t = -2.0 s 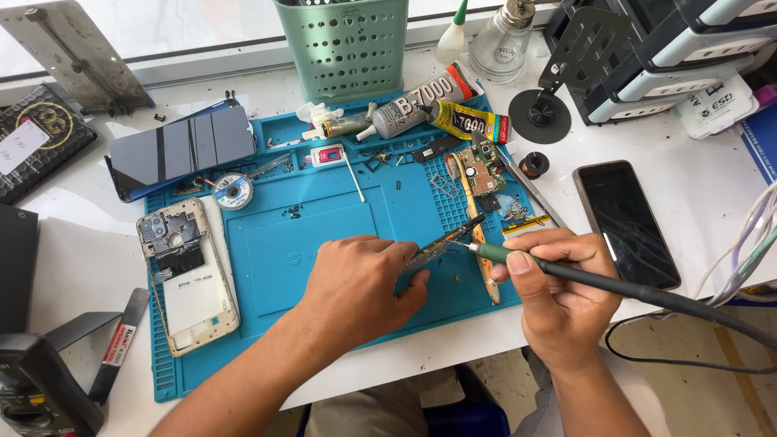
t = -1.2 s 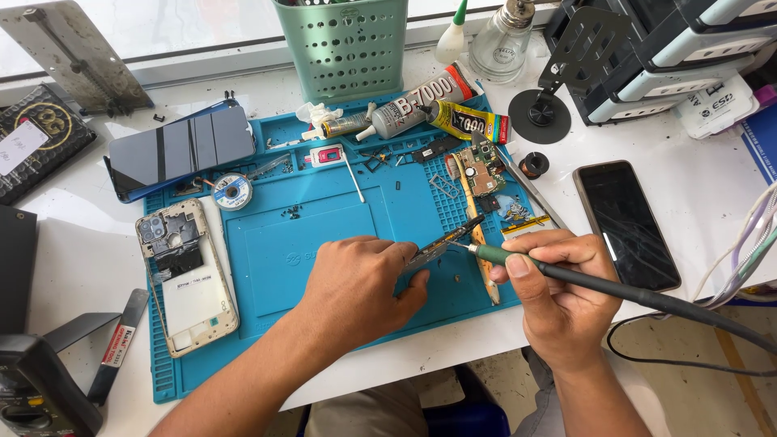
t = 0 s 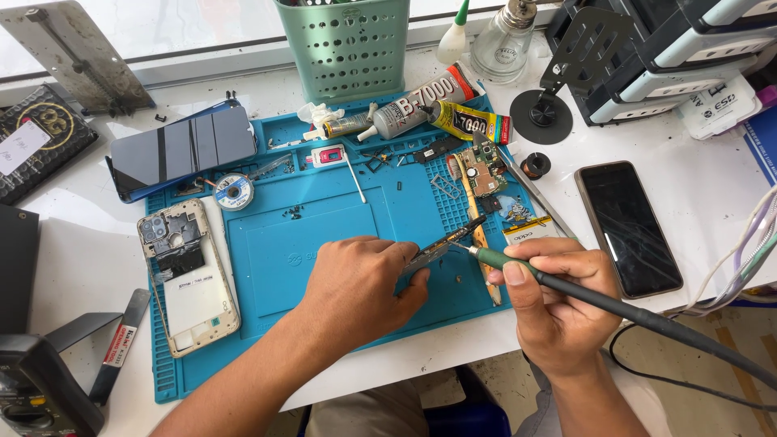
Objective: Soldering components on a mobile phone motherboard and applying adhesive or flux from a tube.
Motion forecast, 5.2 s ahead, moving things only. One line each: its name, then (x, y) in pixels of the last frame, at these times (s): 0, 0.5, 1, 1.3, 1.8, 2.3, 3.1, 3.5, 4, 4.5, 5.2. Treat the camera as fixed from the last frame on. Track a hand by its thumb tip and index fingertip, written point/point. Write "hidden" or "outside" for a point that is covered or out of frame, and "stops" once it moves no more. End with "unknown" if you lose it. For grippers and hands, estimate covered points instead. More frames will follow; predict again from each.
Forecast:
green and black soldering iron: (580, 293) (584, 288) (578, 290) (580, 291) (577, 300) (581, 296) (582, 292) (577, 300) (569, 306) (517, 344) (504, 356)
left hand: (424, 271)/(402, 277) (423, 271)/(404, 275) (424, 272)/(404, 278) (424, 271)/(404, 277) (425, 271)/(405, 275) (427, 268)/(423, 248) (434, 262)/(439, 257) (433, 263)/(440, 253) (434, 269)/(439, 257) stops
right hand: (515, 269)/(543, 267) (519, 266)/(548, 265) (516, 269)/(545, 265) (519, 269)/(546, 265) (510, 272)/(539, 268) (522, 273)/(550, 272) (519, 268)/(545, 266) (512, 274)/(536, 268) (508, 280)/(536, 274) (474, 315)/(493, 312) (471, 318)/(479, 320)

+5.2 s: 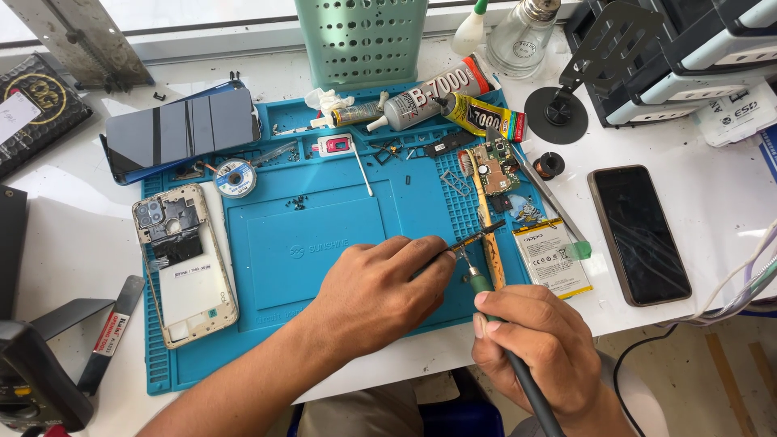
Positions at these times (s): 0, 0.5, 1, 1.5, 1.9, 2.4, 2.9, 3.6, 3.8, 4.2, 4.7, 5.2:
green and black soldering iron: (517, 365) (520, 366) (517, 367) (523, 367) (596, 316) (599, 308) (597, 308) (597, 308) (597, 311) (592, 315) (597, 314) (597, 323)
right hand: (482, 324)/(492, 327) (486, 324)/(495, 330) (486, 322)/(494, 332) (493, 325)/(500, 331) (546, 289)/(570, 289) (544, 279)/(569, 280) (541, 279)/(566, 282) (542, 279)/(565, 279) (541, 280)/(564, 281) (541, 283)/(564, 286) (546, 282)/(569, 285) (549, 286)/(575, 289)

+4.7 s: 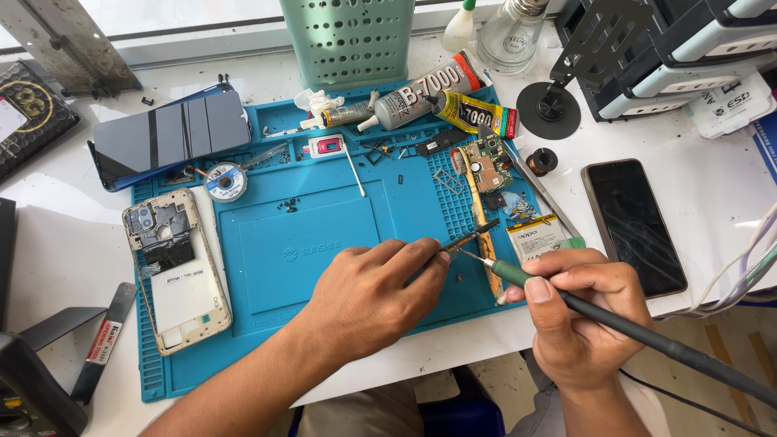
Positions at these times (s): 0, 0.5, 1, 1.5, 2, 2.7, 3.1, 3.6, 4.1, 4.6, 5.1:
green and black soldering iron: (590, 311) (590, 320) (599, 310) (603, 297) (607, 286) (604, 291) (606, 287) stops
right hand: (538, 280)/(562, 282) (542, 284)/(568, 286) (546, 274)/(568, 277) (547, 266)/(570, 269) (552, 260)/(573, 266) (548, 263)/(571, 269) (549, 258)/(573, 266) stops

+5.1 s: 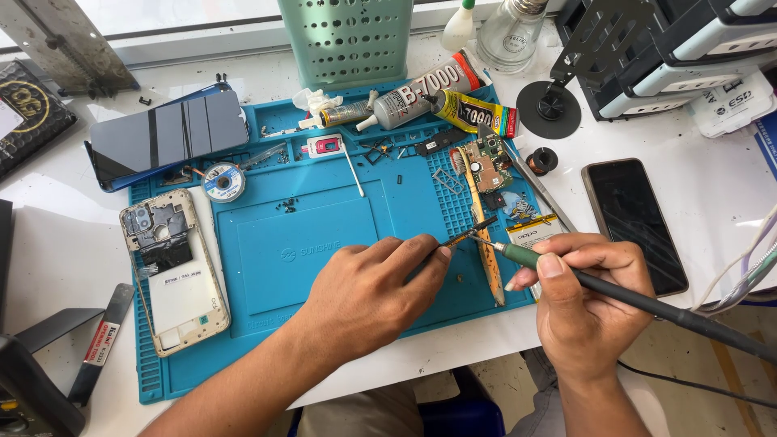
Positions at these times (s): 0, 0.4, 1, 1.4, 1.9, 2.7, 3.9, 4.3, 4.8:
green and black soldering iron: (603, 286) (609, 283) (610, 279) (609, 282) (608, 289) (574, 331) (524, 348) (530, 345) (528, 342)
right hand: (548, 260)/(571, 263) (550, 257)/(572, 260) (553, 256)/(574, 258) (550, 257)/(573, 260) (554, 263)/(580, 265) (520, 292)/(547, 292) (487, 309)/(501, 319) stops

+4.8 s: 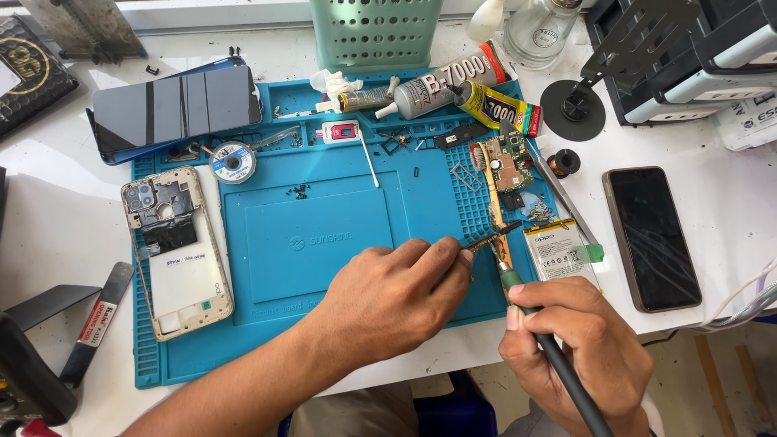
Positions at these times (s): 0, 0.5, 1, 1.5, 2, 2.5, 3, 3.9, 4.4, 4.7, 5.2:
green and black soldering iron: (552, 352) (558, 350) (544, 359) (564, 350) (542, 358) (544, 357) (589, 341) (520, 363) (522, 362) (541, 361) (612, 331)
right hand: (512, 311)/(528, 324) (517, 312)/(537, 322) (507, 314)/(515, 328) (522, 310)/(544, 318) (506, 309)/(517, 326) (509, 308)/(526, 327) (543, 297)/(570, 305) (500, 308)/(496, 334) (498, 314)/(498, 339) (509, 317)/(523, 340) (579, 289)/(589, 292)

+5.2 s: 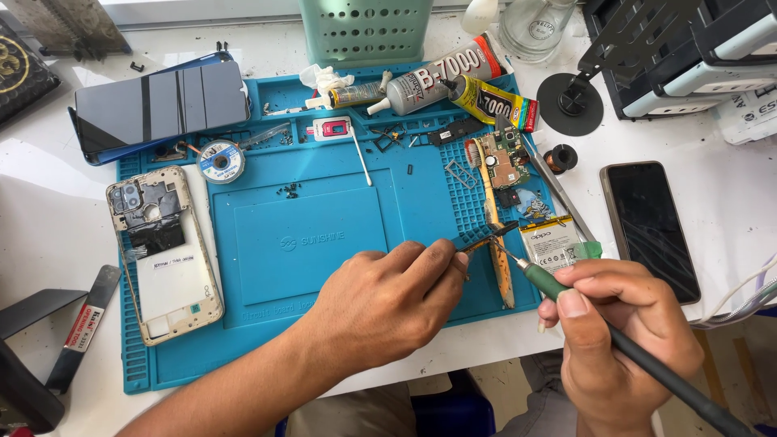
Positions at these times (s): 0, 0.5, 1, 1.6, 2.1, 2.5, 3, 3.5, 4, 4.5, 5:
green and black soldering iron: (611, 334) (607, 334) (609, 334) (622, 312) (624, 318) (618, 320) (619, 318) (622, 316) stops
left hand: (460, 270)/(452, 269) (458, 271)/(453, 267) (456, 271)/(453, 265) (456, 270)/(455, 263) (457, 269)/(453, 265) (458, 269)/(453, 267) (458, 269)/(453, 267) (459, 270)/(454, 266) (456, 269)/(454, 264) (449, 273)/(461, 251) (447, 262)/(452, 251)
right hand: (576, 290)/(586, 293) (566, 289)/(575, 291) (568, 288)/(577, 291) (577, 277)/(582, 277) (581, 285)/(590, 285) (573, 283)/(582, 283) (573, 282)/(583, 285) (576, 279)/(586, 281) (581, 281)/(588, 284) (573, 278)/(579, 279) (572, 277)/(577, 278)

